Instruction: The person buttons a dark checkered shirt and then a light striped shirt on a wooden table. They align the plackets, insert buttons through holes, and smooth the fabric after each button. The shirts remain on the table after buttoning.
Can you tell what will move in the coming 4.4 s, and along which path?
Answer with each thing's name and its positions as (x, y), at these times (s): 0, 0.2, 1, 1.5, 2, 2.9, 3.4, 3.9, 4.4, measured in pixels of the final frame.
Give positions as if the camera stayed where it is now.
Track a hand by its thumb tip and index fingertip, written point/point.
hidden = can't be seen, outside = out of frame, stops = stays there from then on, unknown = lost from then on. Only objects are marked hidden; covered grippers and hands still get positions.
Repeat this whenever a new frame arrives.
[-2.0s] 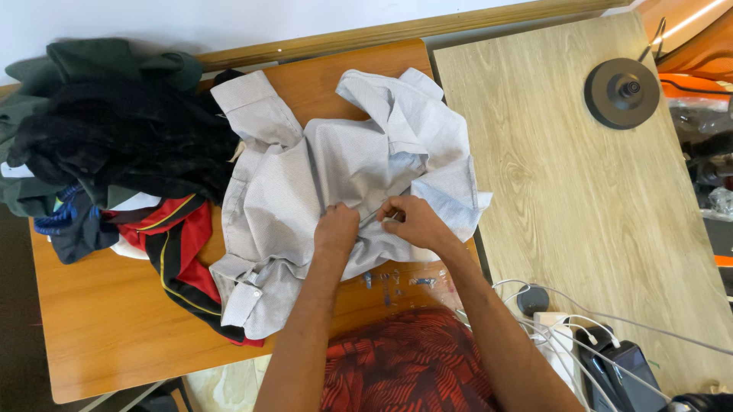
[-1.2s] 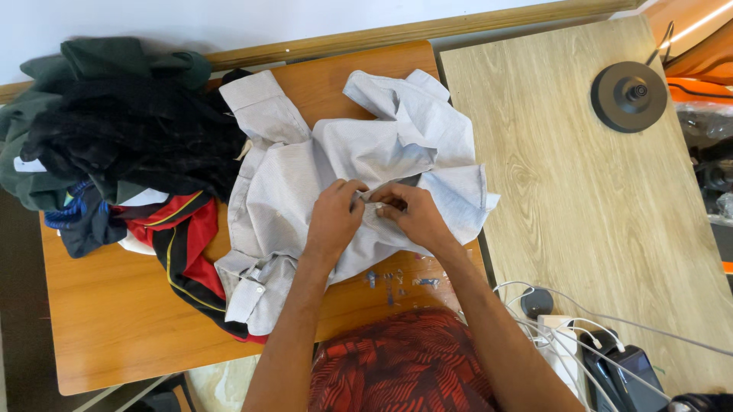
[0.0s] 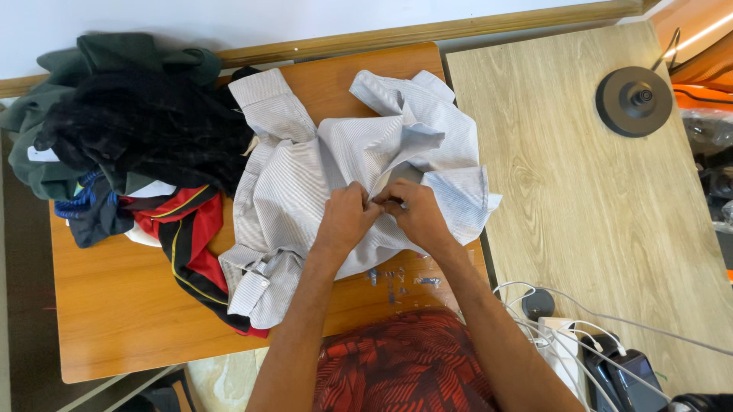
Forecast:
left hand: (377, 208)/(362, 206) (375, 202)/(367, 197) (377, 203)/(373, 199) (377, 210)/(372, 207) (375, 201)/(365, 202) (327, 230)/(314, 231) (358, 217)/(355, 200) (361, 220)/(360, 213) (367, 220)/(374, 206)
right hand: (381, 208)/(376, 199) (384, 205)/(379, 197) (380, 205)/(380, 191) (383, 209)/(383, 199) (378, 202)/(378, 193) (378, 236)/(378, 231) (378, 211)/(384, 207) (396, 215)/(397, 211) (400, 235)/(394, 217)

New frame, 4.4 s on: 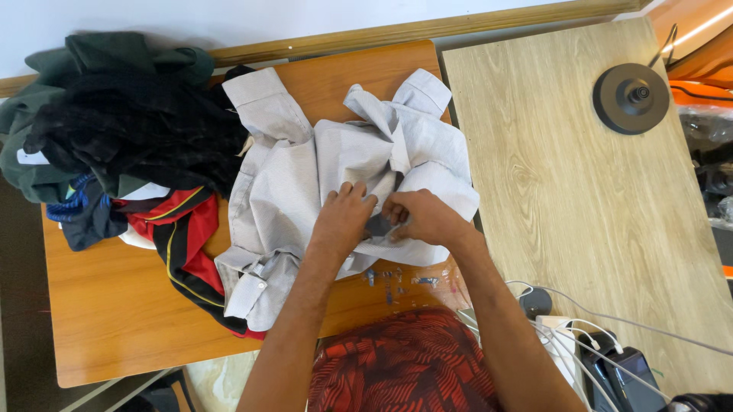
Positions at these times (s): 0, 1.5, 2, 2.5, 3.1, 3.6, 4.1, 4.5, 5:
light grey striped shirt: (340, 176) (334, 178) (335, 185) (334, 188) (334, 189) (335, 191) (339, 193) stops
left hand: (363, 221)/(369, 206) (384, 183)/(380, 181) (392, 197)/(382, 196) (393, 203)/(386, 204) (399, 205)/(391, 202) (395, 196)/(389, 196) (398, 201)/(393, 196) (395, 197)/(391, 193) (408, 202)/(400, 198)
right hand: (395, 235)/(389, 217) (411, 189)/(409, 183) (400, 198)/(396, 191) (399, 204)/(396, 196) (403, 202)/(395, 181) (398, 202)/(398, 192) (401, 202)/(404, 197) (403, 200)/(403, 189) (414, 203)/(414, 184)

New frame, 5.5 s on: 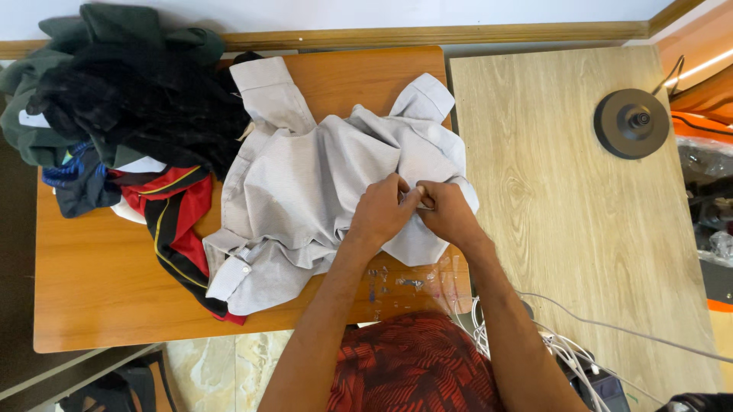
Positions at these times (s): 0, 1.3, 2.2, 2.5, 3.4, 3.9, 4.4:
left hand: (417, 194)/(404, 196) (398, 227)/(393, 207) (390, 212)/(390, 207) (384, 207)/(384, 205) (415, 184)/(406, 179) (420, 195)/(415, 192) (422, 195)/(416, 200)
right hand: (418, 208)/(429, 204) (421, 240)/(419, 229) (429, 222)/(436, 207) (441, 219)/(440, 203) (429, 194)/(428, 186) stops

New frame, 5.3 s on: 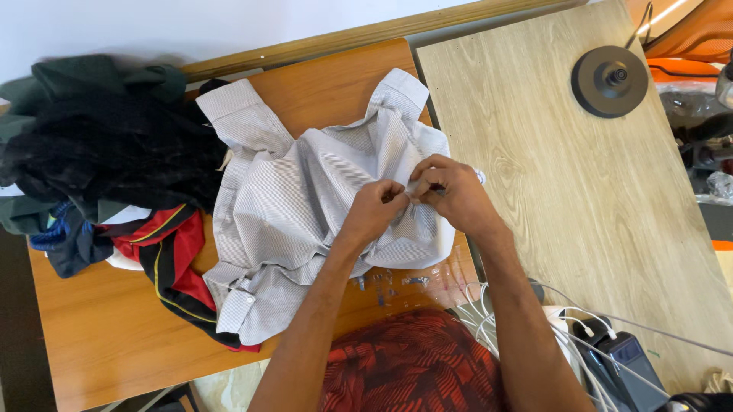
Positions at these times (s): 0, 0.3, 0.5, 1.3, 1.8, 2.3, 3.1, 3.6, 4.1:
left hand: (408, 195)/(404, 199) (409, 198)/(404, 195) (410, 198)/(405, 197) (407, 201)/(398, 197) (384, 195)/(379, 186) (405, 203)/(394, 195) (399, 198)/(392, 190) (284, 269)/(239, 259) (273, 281)/(233, 291)
right hand: (417, 200)/(414, 189) (415, 202)/(412, 189) (416, 203)/(417, 196) (412, 204)/(410, 195) (416, 204)/(430, 167) (420, 197)/(425, 190) (461, 157)/(460, 152) (406, 186)/(410, 175) (363, 263)/(360, 215)

